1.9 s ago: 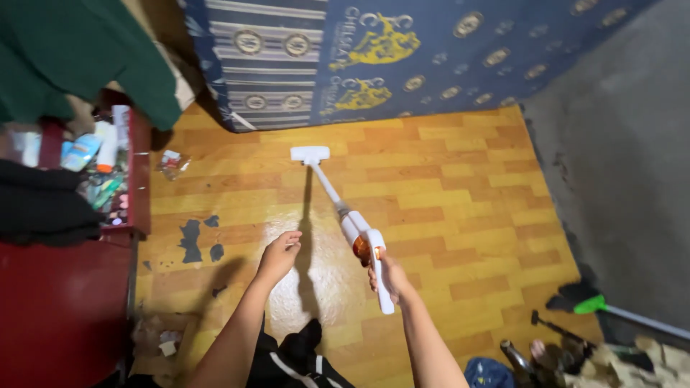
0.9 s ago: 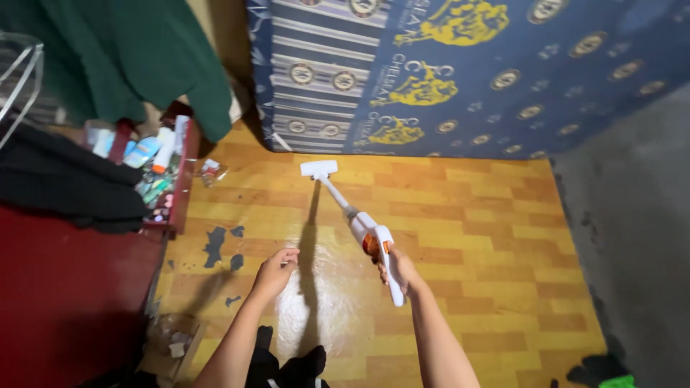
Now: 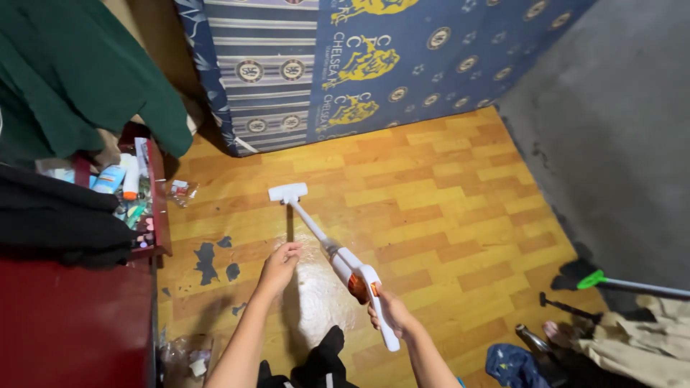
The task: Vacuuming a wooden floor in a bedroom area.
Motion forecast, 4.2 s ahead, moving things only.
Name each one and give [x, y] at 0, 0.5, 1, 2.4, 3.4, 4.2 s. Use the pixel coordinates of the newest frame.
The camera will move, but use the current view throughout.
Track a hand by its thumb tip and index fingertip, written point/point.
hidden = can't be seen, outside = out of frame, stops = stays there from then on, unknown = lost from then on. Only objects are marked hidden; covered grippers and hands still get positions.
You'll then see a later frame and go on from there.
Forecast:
white and orange stick vacuum: [344, 262] [351, 270] [343, 214] [327, 296] [289, 209] [304, 209]
left hand: [299, 254]/[301, 245] [277, 269]/[280, 259] [278, 270]/[275, 260] [268, 305]/[269, 292] [268, 284]/[266, 275] [265, 305]/[263, 293]
right hand: [379, 281]/[370, 299] [399, 285]/[393, 309] [374, 216]/[368, 234] [374, 300]/[368, 322] [318, 214]/[317, 233] [330, 209]/[322, 226]

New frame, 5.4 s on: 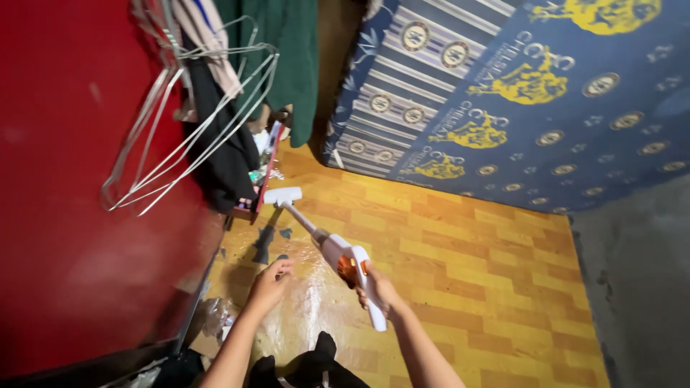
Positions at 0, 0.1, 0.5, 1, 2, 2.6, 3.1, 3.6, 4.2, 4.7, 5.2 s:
white and orange stick vacuum: [333, 248] [325, 240] [303, 204] [304, 214] [318, 335] outside [303, 353] outside outside [340, 325] [317, 301]
left hand: [289, 274]/[292, 261] [282, 277]/[285, 265] [262, 297]/[262, 285] [267, 294]/[267, 283] [239, 326]/[242, 315] [226, 343]/[231, 332] [220, 339]/[226, 328] [277, 321]/[281, 313] [305, 317]/[310, 310] [278, 303]/[284, 296] [285, 299]/[293, 291]
right hand: [367, 261]/[357, 278] [354, 253]/[342, 266] [325, 212]/[316, 224] [325, 225]/[313, 243] [353, 355]/[343, 372] outside [341, 375]/outside outside outside [372, 339]/[350, 353] [338, 300]/[319, 316]

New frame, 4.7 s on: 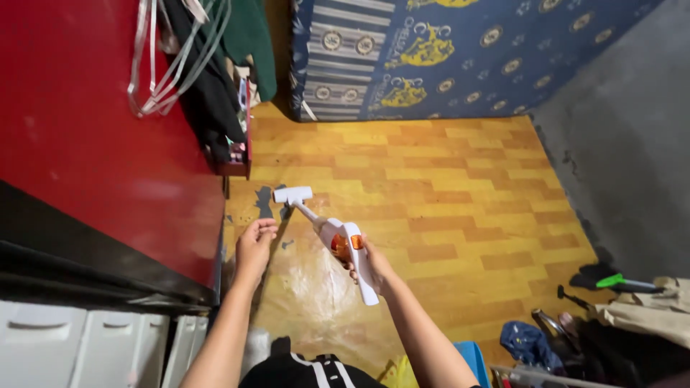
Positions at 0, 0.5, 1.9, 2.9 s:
white and orange stick vacuum: [332, 232] [305, 216] [232, 138] [213, 121]
left hand: [270, 228]/[274, 222] [275, 220]/[280, 213] [192, 128]/[182, 124] [169, 128]/[154, 119]
right hand: [363, 234]/[348, 252] [323, 210]/[310, 228] [201, 122]/[205, 123] [179, 97]/[181, 99]

